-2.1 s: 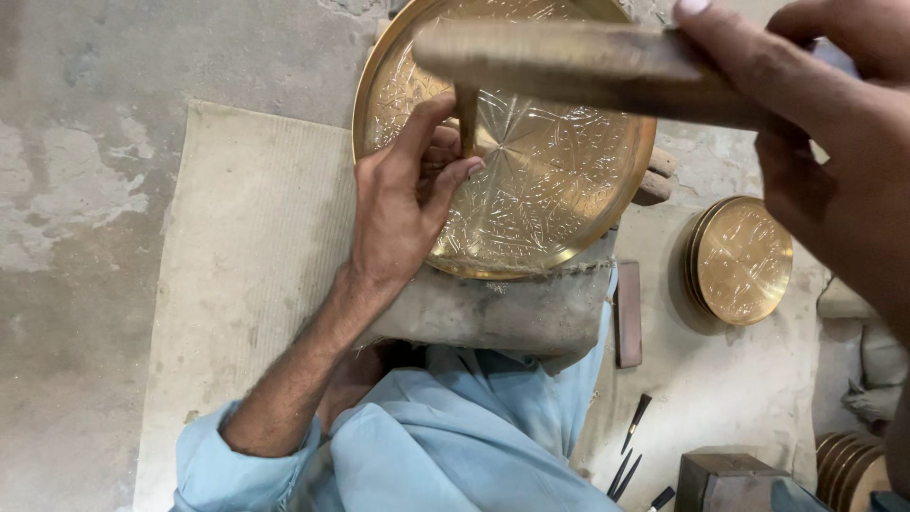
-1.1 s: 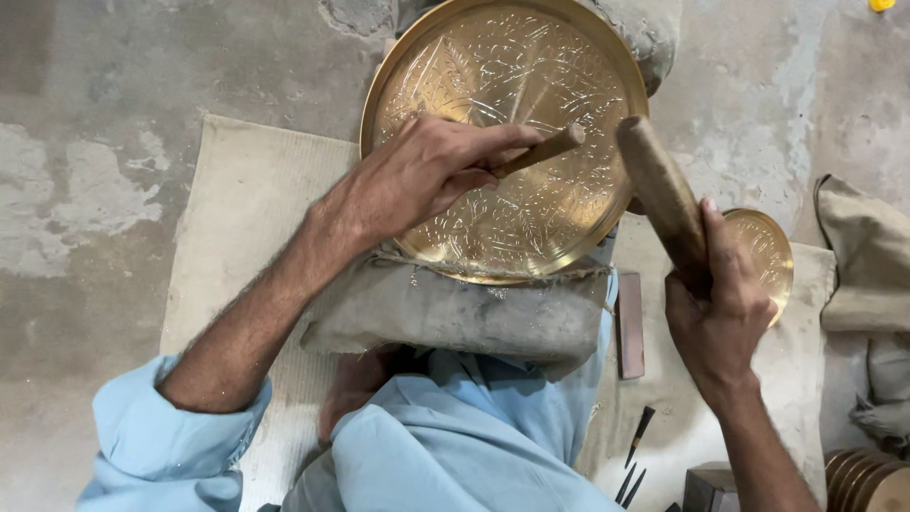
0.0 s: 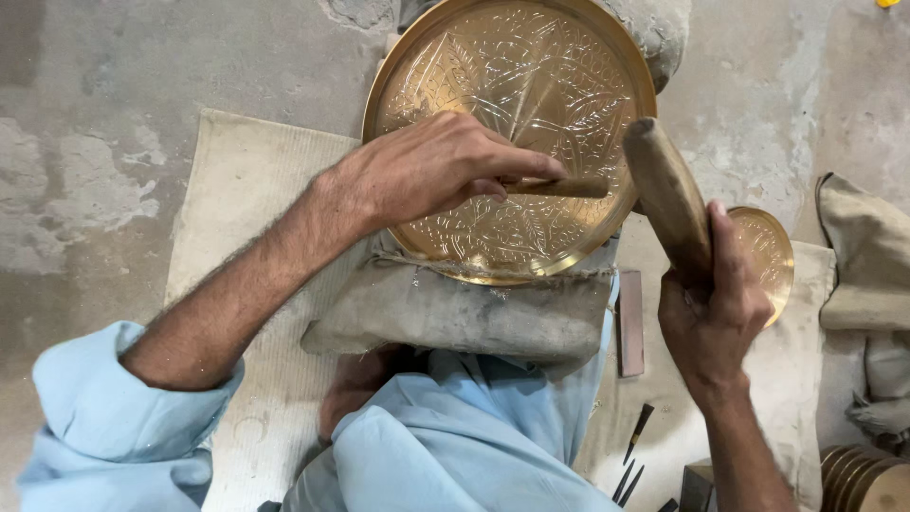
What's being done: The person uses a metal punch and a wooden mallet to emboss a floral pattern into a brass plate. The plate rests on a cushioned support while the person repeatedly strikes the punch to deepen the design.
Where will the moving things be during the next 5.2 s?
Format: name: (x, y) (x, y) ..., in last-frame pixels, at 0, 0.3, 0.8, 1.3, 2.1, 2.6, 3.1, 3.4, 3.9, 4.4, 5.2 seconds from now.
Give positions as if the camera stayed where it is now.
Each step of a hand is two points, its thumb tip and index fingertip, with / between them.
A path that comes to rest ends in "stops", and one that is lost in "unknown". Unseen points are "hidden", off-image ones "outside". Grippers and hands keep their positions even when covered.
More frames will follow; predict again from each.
metal punch: (552, 186) (554, 197) (348, 110) (266, 152) (396, 128) (542, 137) (593, 209) (596, 229) (591, 241) (589, 238) (584, 229)
wooden mallet stick: (671, 206) (658, 229) (680, 187) (709, 85) (717, 95) (773, 273) (759, 291) (679, 288) (685, 326) (702, 336) (683, 311)
left hand: (501, 192)/(564, 169) (501, 178)/(562, 172) (369, 150)/(349, 88) (305, 189)/(279, 138) (411, 182)/(400, 112) (513, 179)/(548, 124) (550, 211)/(597, 203) (552, 222)/(607, 215) (559, 218)/(593, 225) (556, 217)/(603, 215) (545, 206)/(586, 205)
right hand: (687, 272)/(724, 218) (674, 275)/(701, 238) (623, 244)/(658, 222) (651, 130)/(701, 87) (651, 130)/(703, 88) (618, 276)/(658, 267) (649, 338)/(699, 324) (609, 338)/(650, 329) (618, 337)/(664, 334) (614, 344)/(668, 332) (616, 335)/(652, 319)

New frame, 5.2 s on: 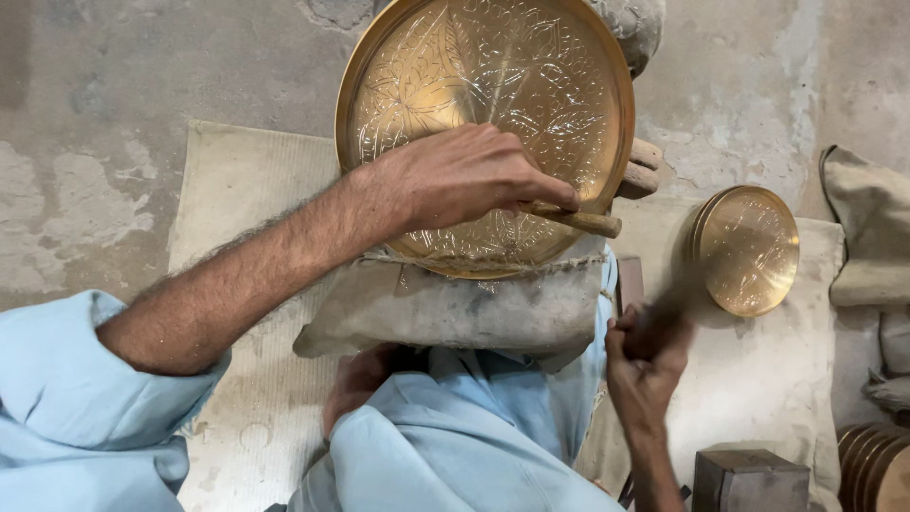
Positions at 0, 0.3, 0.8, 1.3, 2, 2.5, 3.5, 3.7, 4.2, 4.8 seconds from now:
metal punch: (569, 218) (565, 198) (551, 176) (516, 146) (454, 144) (456, 136) (458, 142) (468, 134) (526, 149) (560, 183)
wooden mallet stick: (680, 296) (654, 242) (670, 191) (647, 116) (553, 52) (556, 78) (558, 85) (577, 83) (685, 116) (710, 214)
left hand: (528, 197)/(569, 193) (519, 196)/(563, 177) (512, 190)/(551, 159) (492, 185)/(504, 138) (474, 181)/(456, 140) (478, 176)/(454, 137) (478, 180)/(454, 130) (481, 173)/(465, 121) (501, 188)/(520, 127) (517, 205)/(567, 164)
right hand: (614, 324)/(649, 306) (640, 306)/(670, 278) (680, 265)/(714, 218) (717, 214)/(722, 140) (685, 110)/(623, 1) (696, 119)/(622, 17) (691, 100)/(623, 5) (701, 128)/(644, 23) (736, 210)/(752, 121) (688, 268)/(728, 244)

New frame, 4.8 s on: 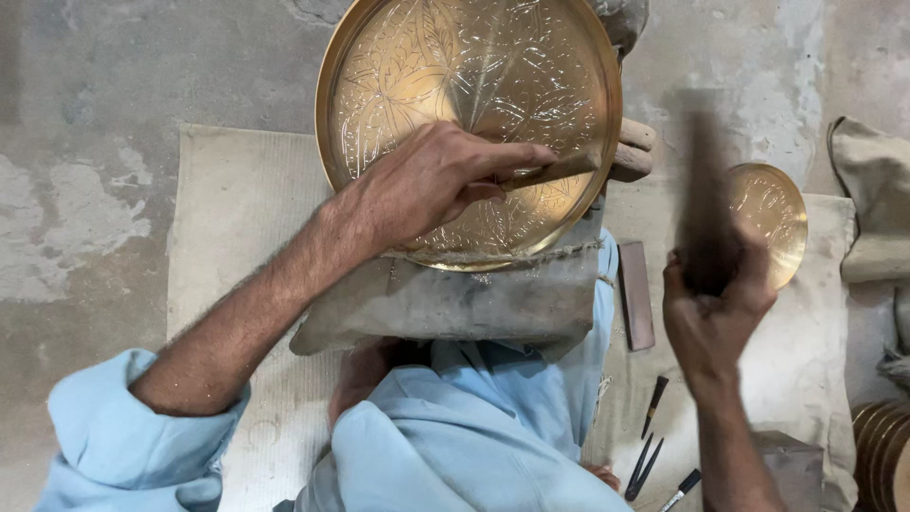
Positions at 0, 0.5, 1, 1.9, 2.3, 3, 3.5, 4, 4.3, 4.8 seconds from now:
metal punch: (547, 172) (571, 181) (574, 212) (567, 215) (566, 148) (492, 136) (504, 137) (527, 158) (535, 176) (531, 174)
wooden mallet stick: (702, 199) (655, 246) (676, 240) (674, 287) (693, 270) (775, 132) (721, 93) (752, 122) (631, 178) (630, 167)
left hand: (505, 196)/(554, 152) (523, 195)/(558, 170) (527, 194)/(578, 188) (524, 189)/(563, 192) (526, 172)/(567, 140) (480, 182)/(486, 113) (478, 182)/(491, 114) (489, 190)/(524, 133) (493, 199)/(540, 157) (487, 202)/(533, 155)
right hand: (681, 255)/(721, 230) (635, 296)/(661, 269) (616, 287)/(646, 274) (617, 300)/(645, 285) (627, 309)/(661, 292) (670, 258)/(744, 209) (704, 190)/(728, 98) (680, 234)/(725, 178) (662, 257)/(694, 216) (671, 250)/(692, 191)

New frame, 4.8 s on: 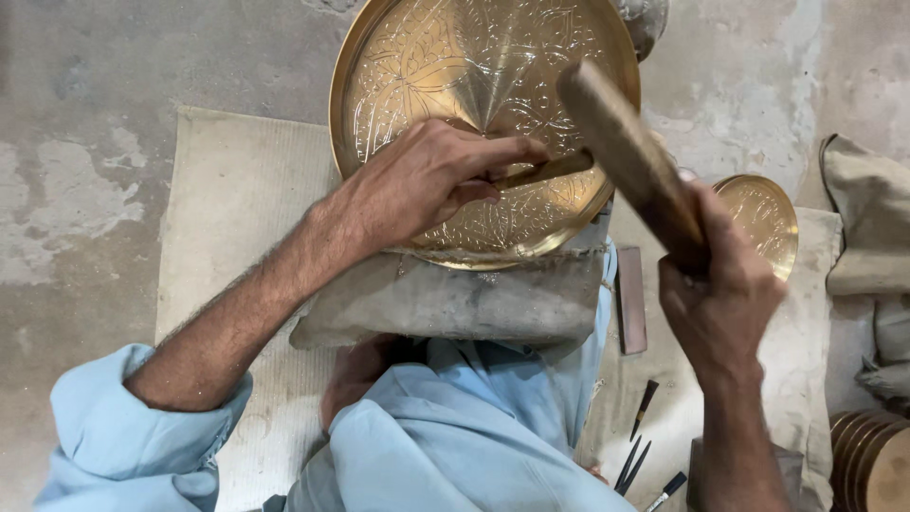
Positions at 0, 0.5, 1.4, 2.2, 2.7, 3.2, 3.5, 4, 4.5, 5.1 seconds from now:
metal punch: (545, 171) (557, 174) (561, 195) (549, 176) (539, 160) (508, 132) (470, 123) (440, 128) (438, 128) (387, 123)
wooden mallet stick: (640, 168) (700, 177) (654, 216) (743, 194) (777, 137) (742, 92) (700, 57) (565, 51) (575, 46) (620, 81)
left hand: (498, 196)/(547, 151) (505, 189)/(560, 156) (513, 178)/(564, 171) (500, 190)/(556, 155) (495, 179)/(539, 136) (483, 171)/(501, 113) (475, 168)/(458, 106) (458, 166)/(437, 118) (459, 170)/(437, 119) (422, 168)/(380, 102)
right hand: (676, 252)/(702, 194) (665, 258)/(723, 207) (636, 279)/(682, 247) (664, 254)/(730, 206) (685, 228)/(740, 172) (723, 162)/(760, 83) (731, 122)/(738, 24) (714, 107)/outside (710, 104)/outside (617, 168)/(658, 129)

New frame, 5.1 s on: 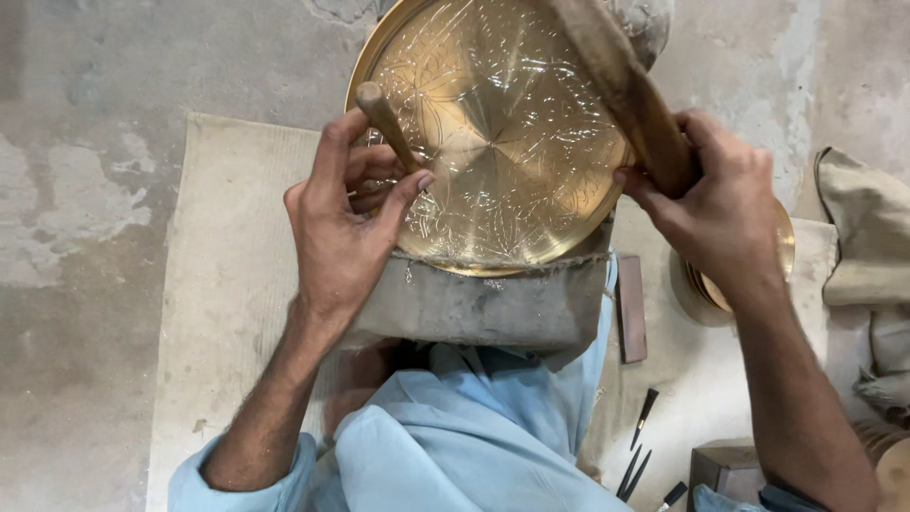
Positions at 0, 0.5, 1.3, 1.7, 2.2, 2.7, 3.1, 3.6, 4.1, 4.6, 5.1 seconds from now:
metal punch: (391, 131) (483, 137) (500, 137) (518, 135) (556, 162) (565, 195) (561, 200) (555, 209) (552, 208) stops
wooden mallet stick: (626, 88) (716, 84) (716, 88) (740, 89) (780, 129) (796, 217) (707, 218) (733, 239) (755, 232) (728, 231) (671, 234)
left hand: (426, 175)/(385, 109) (494, 184)/(476, 113) (497, 182)/(494, 119) (501, 179)/(514, 111) (516, 197)/(558, 133) (515, 208)/(575, 177) (514, 213)/(570, 179) (512, 209)/(563, 183) (512, 201)/(566, 180) (500, 212)/(549, 182) (495, 210)/(547, 184)
right hand: (622, 175)/(663, 137) (638, 150)/(687, 108) (730, 165)/(763, 61) (727, 170)/(756, 78) (696, 226)/(738, 174) (678, 262)/(737, 228) (671, 267)/(701, 249) (660, 261)/(702, 244) (651, 266)/(700, 245) (645, 263)/(679, 250) (649, 273)/(673, 240)

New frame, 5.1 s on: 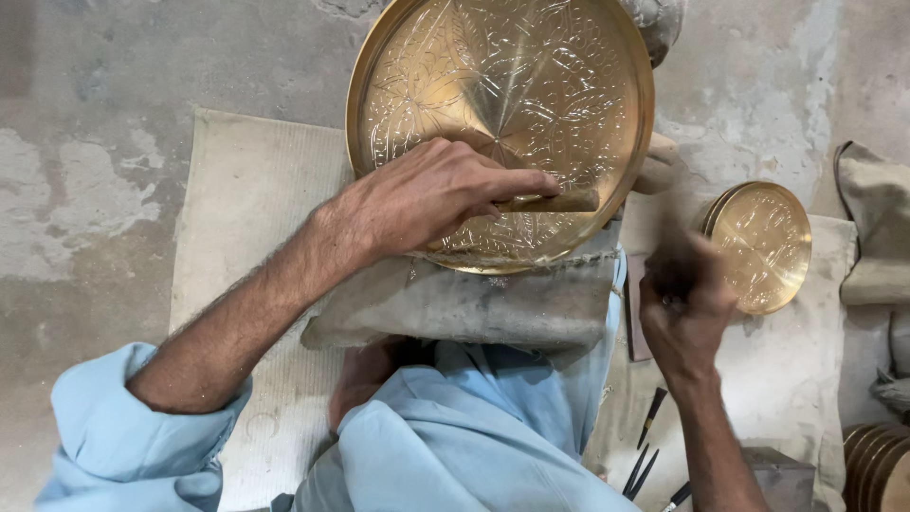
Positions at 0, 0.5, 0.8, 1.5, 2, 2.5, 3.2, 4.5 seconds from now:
metal punch: (546, 203) (538, 186) (510, 155) (397, 106) (387, 106) (384, 108) (388, 112) (429, 96)
wooden mallet stick: (674, 235) (642, 208) (652, 199) (638, 106) (580, 11) (515, 9) (457, 21) (599, 36)
left hand: (494, 209)/(546, 183) (491, 207)/(534, 161) (472, 177)/(503, 137) (428, 140)/(388, 90) (422, 138)/(382, 90) (421, 138)/(382, 100) (431, 143)/(384, 99) (451, 146)/(418, 83)
right hand: (651, 274)/(675, 240) (658, 270)/(679, 230) (661, 269)/(688, 226) (609, 220)/(649, 156) (625, 98)/outside (600, 46)/outside (626, 48)/outside (715, 91)/outside

